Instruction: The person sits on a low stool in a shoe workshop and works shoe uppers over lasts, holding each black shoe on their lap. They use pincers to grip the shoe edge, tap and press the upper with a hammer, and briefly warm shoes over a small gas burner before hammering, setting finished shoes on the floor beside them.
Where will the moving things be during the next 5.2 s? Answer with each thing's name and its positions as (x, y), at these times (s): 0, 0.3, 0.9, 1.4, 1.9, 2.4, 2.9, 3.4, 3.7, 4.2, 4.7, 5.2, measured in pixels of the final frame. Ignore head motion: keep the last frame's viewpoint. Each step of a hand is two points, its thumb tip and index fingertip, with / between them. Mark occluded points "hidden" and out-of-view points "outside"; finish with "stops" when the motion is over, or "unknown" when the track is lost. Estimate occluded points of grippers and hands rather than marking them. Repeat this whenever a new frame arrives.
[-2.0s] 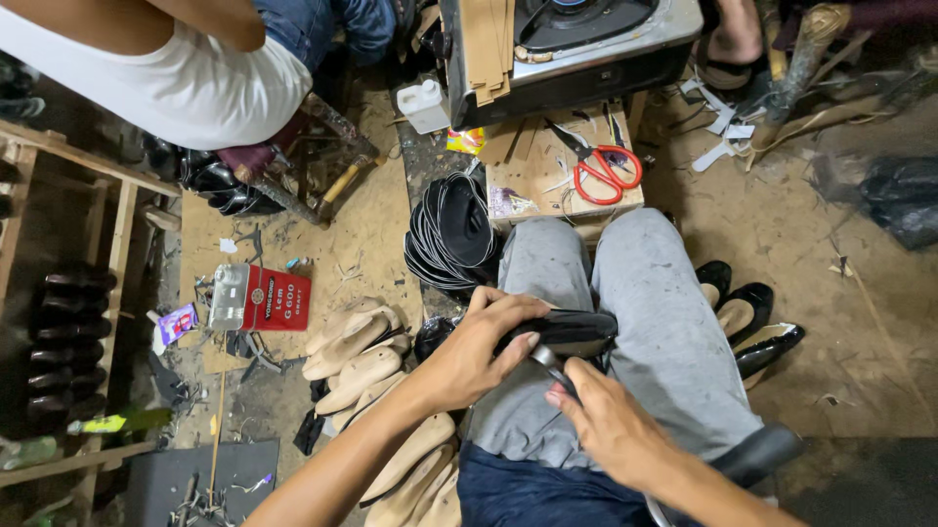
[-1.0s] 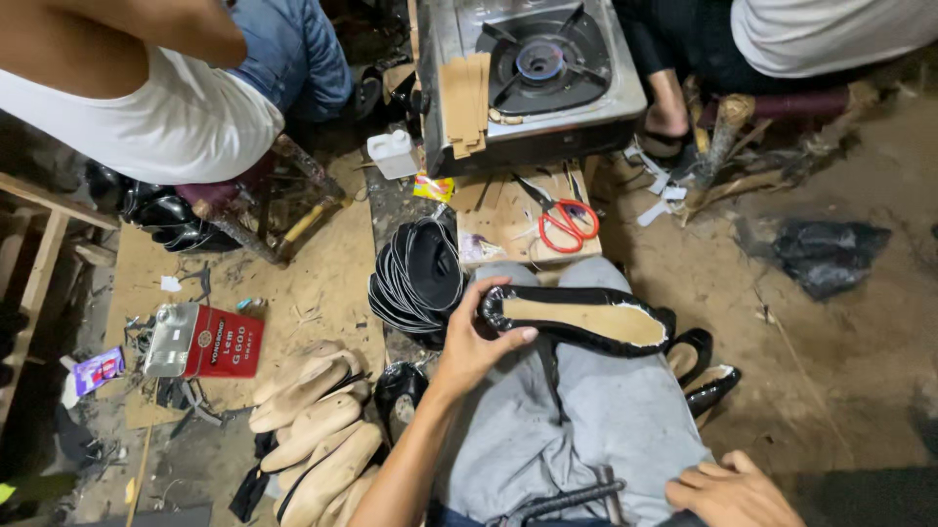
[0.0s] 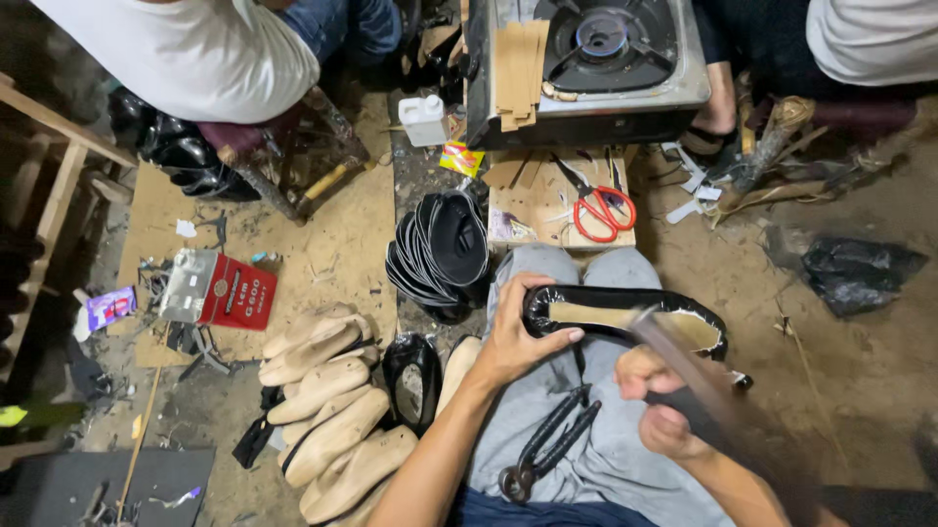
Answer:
black shoe on a wooden last: (623, 321) (626, 314) (628, 317) (636, 318) (629, 321) (595, 307) (583, 331) (511, 318) (498, 271) (503, 267) (512, 274) (464, 263)
dark metal pincers: (548, 444) (548, 444) (548, 444) (548, 444) (548, 444) (548, 444) (548, 444) (548, 444) (535, 454) (558, 376) (549, 367) (530, 335)
cobbler's hammer with black handle: (715, 407) (691, 375) (646, 365) (602, 347) (631, 364) (682, 502) (769, 515) (769, 515) (769, 515) (769, 515) (769, 515) hidden
left hand: (574, 335)/(547, 285) (578, 334)/(549, 281) (576, 334)/(545, 282) (576, 333)/(551, 281) (575, 335)/(548, 286) (572, 354)/(560, 298) (551, 368)/(561, 268) (451, 320)/(459, 272) (484, 229)/(484, 222) (490, 231)/(491, 243) (518, 261)/(514, 244) (432, 217)/(438, 217)
right hand: (621, 375)/(619, 347) (611, 362)/(616, 342) (606, 363)/(617, 357) (594, 369)/(609, 347) (613, 380)/(630, 367) (694, 463)/(701, 456) (584, 395)/(637, 293) (618, 346)/(606, 307) (550, 465)/(540, 416) (545, 399)/(546, 386) (543, 346)/(532, 364) (529, 332)/(536, 318)

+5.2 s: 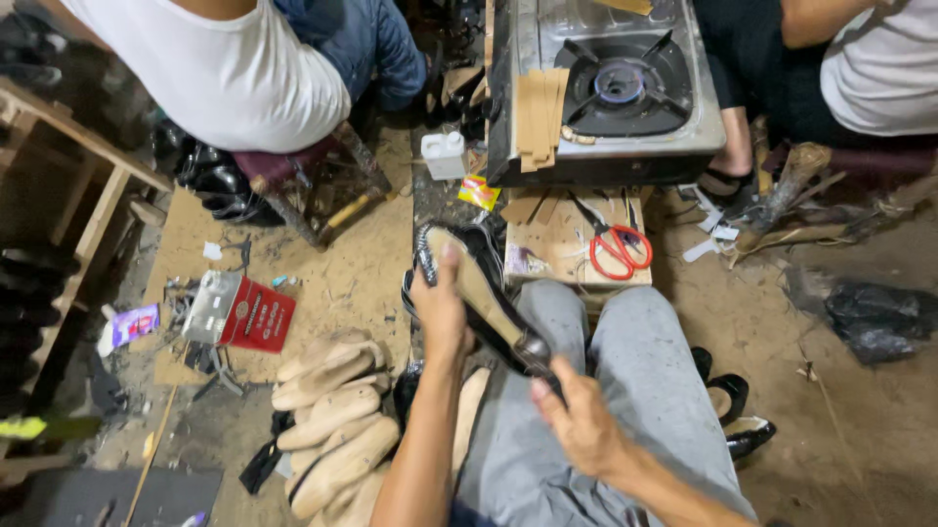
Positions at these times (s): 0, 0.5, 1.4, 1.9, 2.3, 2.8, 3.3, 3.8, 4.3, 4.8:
black shoe on a wooden last: (481, 296) (564, 389) (593, 392) (588, 393) (594, 397) (586, 399) (580, 374) (584, 310) (584, 314) (575, 308)
dark metal pincers: (545, 372) (580, 231) (592, 245) stops
tan cardboard strip: hidden hidden (557, 120) (558, 126) (591, 75) (619, 30) (631, 57) (692, 199) (595, 298) (586, 311)
left hand: (451, 250)/(457, 250) (649, 419)/(631, 368) (534, 391)/(534, 375) (529, 390)/(531, 374) (527, 396)/(532, 378) (540, 405)/(539, 392) (536, 382)/(509, 349) (532, 297)/(519, 284) (513, 291)/(531, 288) (540, 300)/(533, 287)
right hand: (544, 368)/(551, 354) (585, 247)/(573, 226) (539, 132)/(548, 120) (544, 119)/(558, 114) (587, 76)/(588, 75) (626, 48)/(630, 26) (635, 73)/(630, 73) (715, 208)/(665, 194) (603, 314)/(601, 287) (592, 329)/(592, 294)

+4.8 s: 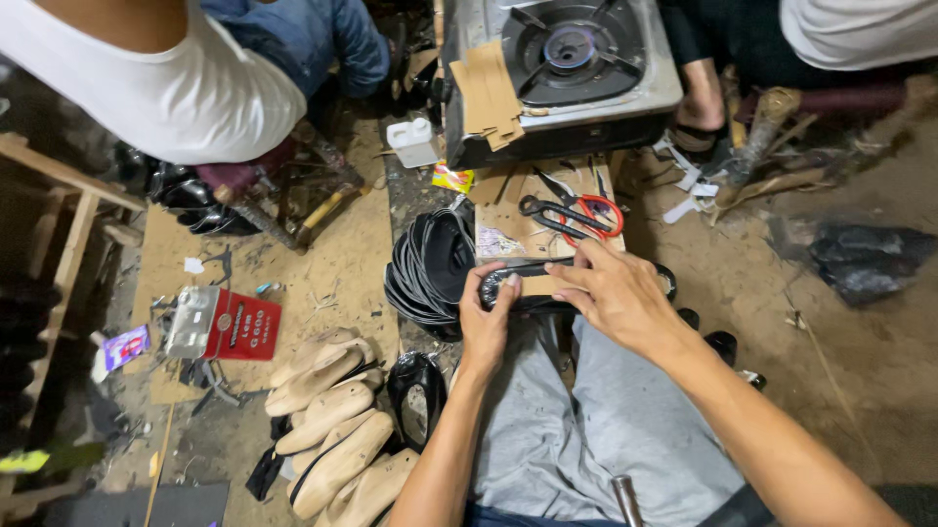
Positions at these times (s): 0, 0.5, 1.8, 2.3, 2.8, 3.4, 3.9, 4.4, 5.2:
black shoe on a wooden last: (550, 284) (571, 284) (576, 283) (575, 280) (581, 278) (587, 281) (572, 280) (583, 280) (564, 363)
cobbler's hammer with black handle: hidden (648, 494) (726, 329) (680, 323) (578, 294) (561, 314) (649, 206) (566, 205) (573, 208)
tan cardboard strip: (557, 285) (574, 278) (576, 278) (576, 277) (570, 277) (587, 276) (576, 275) (573, 276) hidden
left hand: (513, 280)/(506, 268) (512, 278)/(502, 265) (512, 277)/(505, 265) (516, 275)/(510, 260) (475, 266)/(508, 260) (474, 272)/(508, 266) (543, 316)/(535, 246) (543, 323)/(523, 249) (486, 262)/(582, 261)
right hand: (565, 303)/(561, 268) (667, 506)/(658, 481) (675, 324)/(682, 316) (641, 334)/(645, 326) (570, 317)/(584, 298) (552, 339)/(564, 321) (637, 219)/(649, 210) (574, 208)/(577, 181) (573, 453)/(613, 382)

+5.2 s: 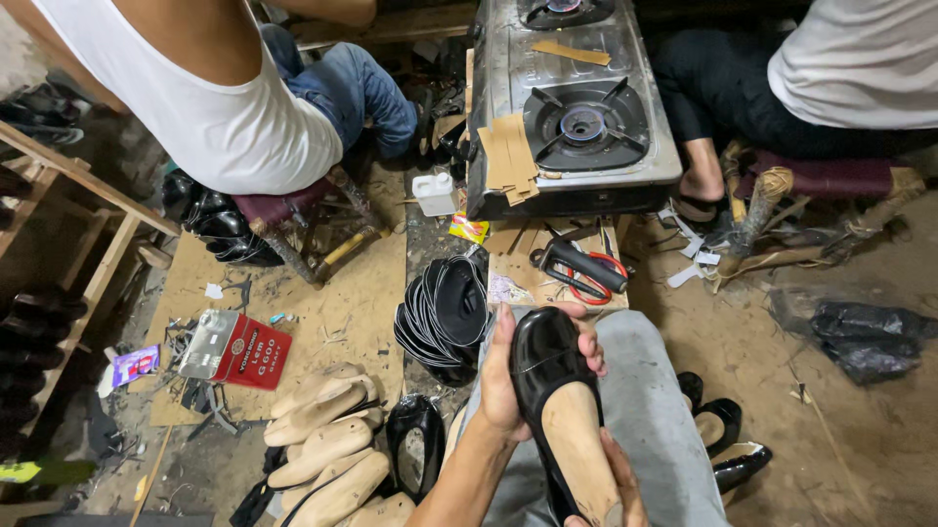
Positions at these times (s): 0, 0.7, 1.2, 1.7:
black shoe on a wooden last: (564, 410) (648, 380) (784, 441) outside
left hand: (497, 303)/(586, 308) (601, 419)/(633, 389) (506, 370)/(495, 326) (502, 367)/(493, 325)
right hand: (570, 509)/(613, 437) (614, 467)/(685, 410) (755, 459)/(803, 455) (702, 526)/outside

